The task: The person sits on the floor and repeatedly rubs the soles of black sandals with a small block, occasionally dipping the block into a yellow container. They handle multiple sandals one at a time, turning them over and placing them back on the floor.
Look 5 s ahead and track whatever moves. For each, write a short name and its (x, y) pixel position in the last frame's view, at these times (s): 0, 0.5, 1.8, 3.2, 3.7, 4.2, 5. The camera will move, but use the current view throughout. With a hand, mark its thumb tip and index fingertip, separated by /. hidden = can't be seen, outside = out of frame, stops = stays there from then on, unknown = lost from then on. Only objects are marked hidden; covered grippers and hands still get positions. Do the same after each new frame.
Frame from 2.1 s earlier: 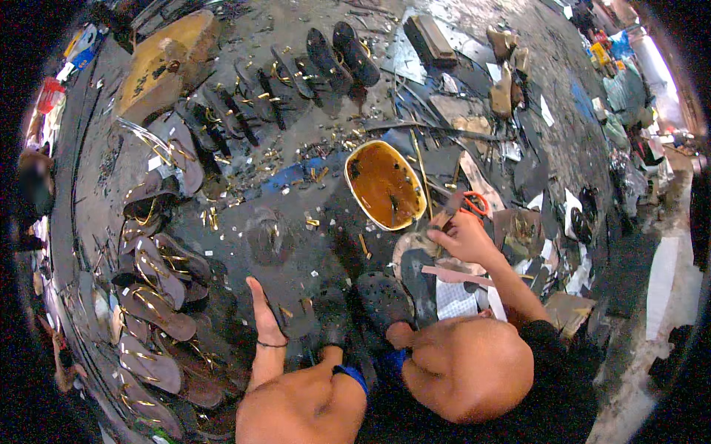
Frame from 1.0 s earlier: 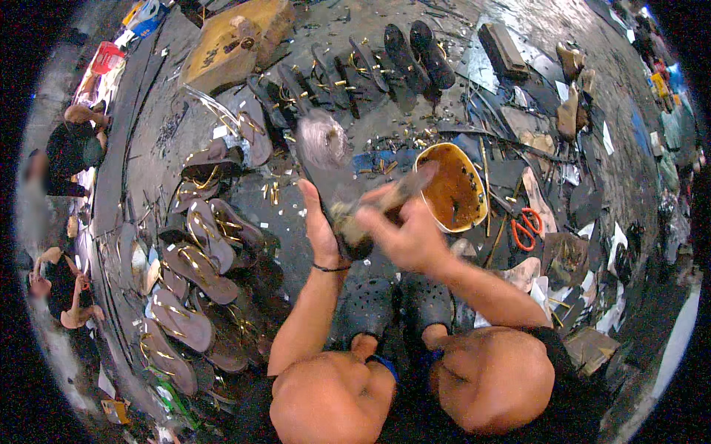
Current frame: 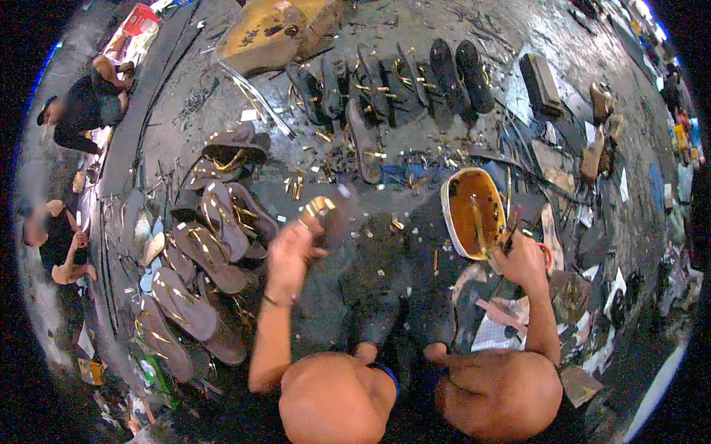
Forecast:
wooden-handled glue brush: (505, 239) (473, 230) (465, 197) (418, 210) (364, 268) (492, 225) (504, 246)
dark sandal with gold straps: (322, 216) (368, 246) (370, 238) (356, 208) (358, 214) (315, 138) (315, 138)
dark sandal with gold straps: (235, 148) (235, 148) (235, 148) (235, 148) (235, 148) (226, 145) (354, 283)
left hand: (308, 230)/(313, 220) (394, 253)/(386, 222) (335, 221)/(362, 212) (318, 196)/(364, 190) (330, 200)/(365, 198) (266, 148)/(263, 150) (368, 299)/(354, 279)
right hand: (497, 246)/(507, 243) (461, 241)/(460, 230) (445, 199)/(447, 191) (392, 220)/(392, 214) (353, 282)/(352, 265) (480, 227)/(482, 219) (497, 253)/(509, 253)

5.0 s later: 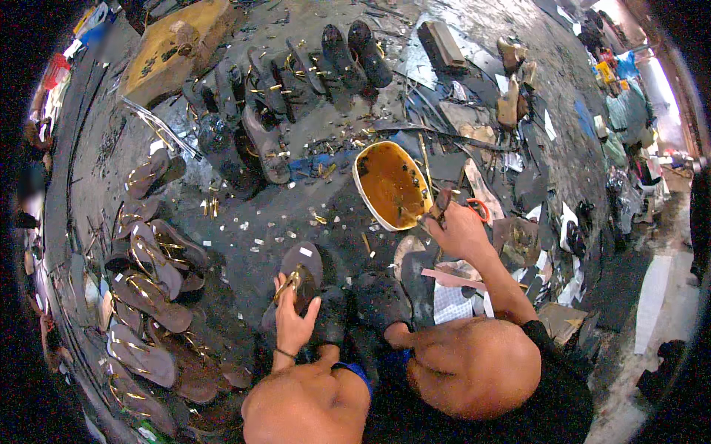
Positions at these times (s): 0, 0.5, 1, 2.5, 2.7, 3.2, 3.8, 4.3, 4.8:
wooden-handled glue brush: (434, 211) (378, 174) (344, 197) (332, 189) (333, 177) (341, 206) (423, 183) (429, 195) (416, 175)
dark sandal with gold straps: (294, 284) (306, 248) (292, 236) (272, 195) (266, 200) (257, 195) (312, 159) (306, 121) (306, 121)
dark sandal with gold straps: (148, 172) (148, 172) (148, 172) (148, 172) (148, 172) (148, 172) (148, 172) (126, 188) (172, 163)
left hand: (315, 297)/(297, 281) (268, 218)/(296, 207) (263, 229)/(287, 212) (229, 194)/(281, 182) (228, 200)/(276, 184) (214, 196)/(261, 176) (296, 165)/(310, 156) (164, 161)/(164, 166) (161, 200)/(162, 200)
right hand: (429, 220)/(442, 217) (353, 192)/(355, 170) (327, 204)/(329, 187) (309, 210)/(309, 193) (303, 211)/(305, 197) (316, 222)/(318, 206) (398, 190)/(394, 183) (424, 199)/(423, 195) (410, 178)/(414, 171)

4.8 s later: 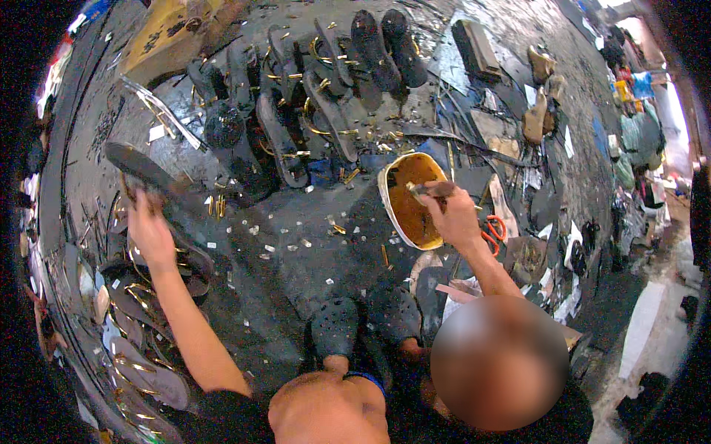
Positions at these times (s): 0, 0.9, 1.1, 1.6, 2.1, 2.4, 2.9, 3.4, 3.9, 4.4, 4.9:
wooden-handled glue brush: (431, 190) (367, 213) (352, 262) (357, 251) (340, 263) (318, 295) (373, 215) (407, 230) (450, 219) (437, 256) (394, 208)
yellow glue container: (417, 201) (417, 201) (417, 201) (417, 201) (417, 201) (417, 201) (417, 201) (417, 201) (407, 201) (389, 257) (411, 255)
dark sandal with gold straps: (150, 175) (355, 330) (354, 320) (335, 334) (272, 276) (284, 255) (260, 249) (167, 175) (175, 176) stops
dark sandal with gold straps: (150, 374) (150, 374) (150, 374) (150, 374) (150, 374) (150, 374) (150, 374) (150, 374) (150, 374) (150, 374) (125, 387)
left hand: (142, 211)/(143, 210) (276, 244)/(303, 228) (269, 247)/(301, 232) (270, 276)/(301, 263) (228, 254)/(282, 234) (245, 236)/(304, 225) (210, 241)/(268, 219) (164, 184)/(169, 175) (376, 214)/(360, 191) (354, 268)/(344, 241) (127, 363)/(119, 372)
right hand: (425, 194)/(429, 185) (348, 238)/(354, 216) (340, 266)/(344, 247) (360, 247)/(349, 231) (323, 271)/(325, 251) (316, 301)/(314, 283) (341, 243)/(344, 226) (387, 240)/(390, 228) (444, 243)/(437, 217) (440, 255)/(433, 239) (401, 222)/(407, 206)

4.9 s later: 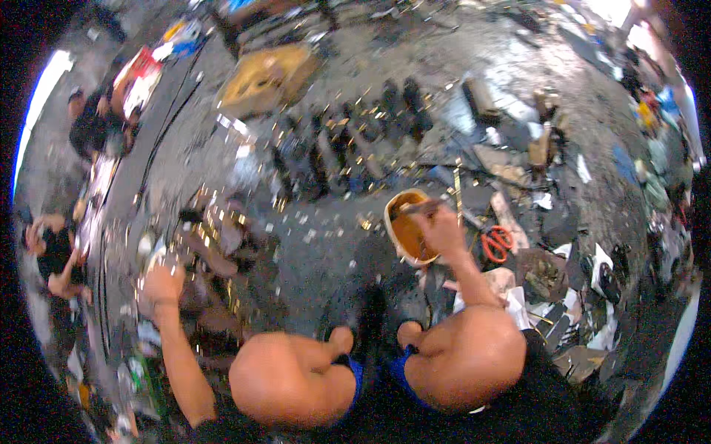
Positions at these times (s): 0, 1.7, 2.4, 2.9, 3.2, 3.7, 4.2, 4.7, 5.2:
wooden-handled glue brush: (418, 209) (401, 191) (364, 190) (370, 195) (382, 181) (387, 183) (414, 177) (429, 195) (455, 259)
dark sandal with gold straps: (164, 277) (342, 256) (343, 257) (322, 260) (298, 189) (300, 193) (405, 142) stops
dark sandal with gold straps: (162, 300) (162, 300) (162, 300) (162, 300) (162, 300) (162, 300) (162, 300) (143, 304) (324, 284)
left hand: (182, 260)/(168, 268) (313, 231)/(331, 224) (304, 220)/(320, 213) (302, 246)/(342, 249) (272, 183)/(312, 186) (272, 185)/(310, 185) (270, 245)/(251, 220) (151, 320)/(131, 312) (342, 298)/(331, 276)
right hand: (421, 217)/(429, 211) (384, 198)/(385, 186) (344, 205)/(348, 192) (363, 194)/(362, 187) (352, 193)/(356, 185) (357, 197)/(360, 188) (397, 178)/(401, 184) (422, 199)/(426, 192) (449, 270)/(453, 262)

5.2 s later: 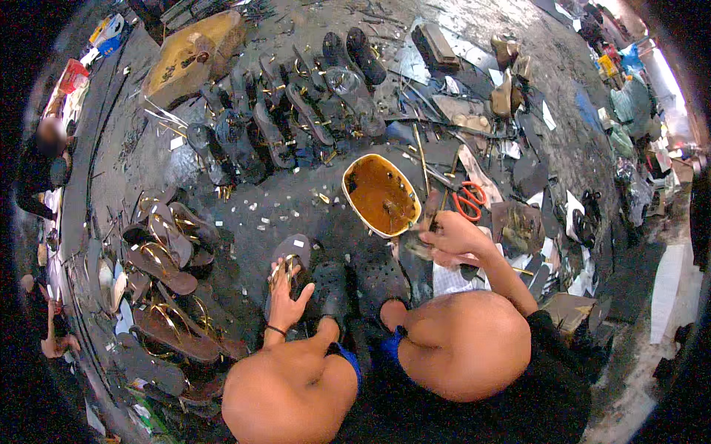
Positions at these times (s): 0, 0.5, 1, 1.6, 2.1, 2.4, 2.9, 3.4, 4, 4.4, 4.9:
wooden-handled glue brush: (427, 223) (304, 180) (324, 169) (330, 177) (323, 156) (325, 172) (377, 155) (424, 143) (432, 218) (340, 165) (310, 206)
dark sandal with gold straps: (288, 275) (303, 249) (312, 246) (276, 230) (260, 187) (242, 189) (395, 95) stops
dark sandal with gold straps: (162, 269) (162, 269) (162, 269) (162, 269) (162, 269) (162, 269) (162, 269) (180, 227) (314, 259) (312, 229) (301, 237)
left hand: (311, 286)/(293, 263) (264, 211)/(283, 198) (267, 211)/(281, 200) (247, 235)/(300, 229) (228, 190)/(275, 177) (215, 194)/(258, 173) (225, 204)/(214, 195) (173, 227)/(175, 220) (336, 273)/(331, 245) (277, 201)/(298, 192) (262, 211)/(281, 201)
right hand: (422, 237)/(424, 226) (292, 194)/(292, 179) (304, 183)/(308, 172) (314, 186)/(311, 181) (297, 165)/(300, 154) (302, 186)/(307, 177) (361, 155)/(366, 157) (414, 141)/(414, 142) (429, 221)/(428, 216) (316, 181)/(321, 160) (294, 224)/(295, 208)

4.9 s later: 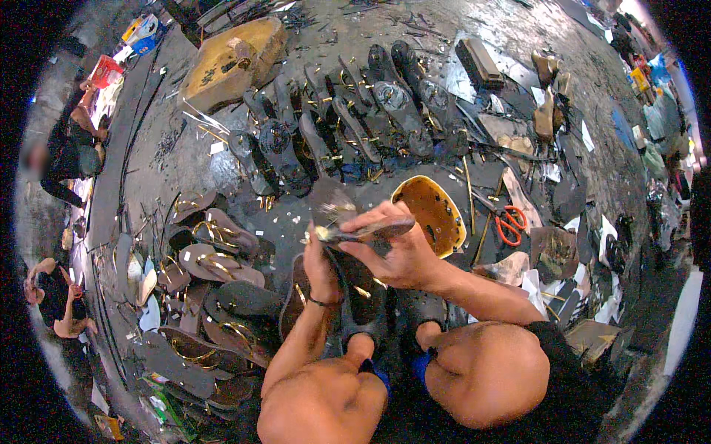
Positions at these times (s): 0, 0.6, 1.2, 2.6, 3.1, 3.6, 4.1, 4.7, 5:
wooden-handled glue brush: (364, 231) (404, 179) (377, 201) (373, 240) (495, 134) (448, 190) (478, 240) (367, 200) (380, 189)
dark sandal with gold straps: (350, 258) (340, 244) (307, 249) (291, 208) (479, 117) stops
brown sandal with gold straps: (294, 295) (294, 295) (294, 295) hidden (303, 281) (333, 304) (348, 264) (350, 257) (359, 260)
left hand: (309, 227)/(329, 218) (308, 226)/(318, 216) (284, 246)/(333, 236) (258, 214)/(295, 197) (315, 299)/(303, 296) (317, 313)/(318, 304) (347, 295)/(340, 275) (318, 227)/(340, 218) (319, 235)/(341, 225)
right hand: (347, 248)/(349, 233) (380, 185)/(385, 176) (362, 205)/(358, 203) (360, 256)/(360, 245) (487, 142)/(495, 146) (435, 199)/(443, 192) (474, 250)/(482, 242) (357, 215)/(361, 200) (358, 204)/(363, 190)

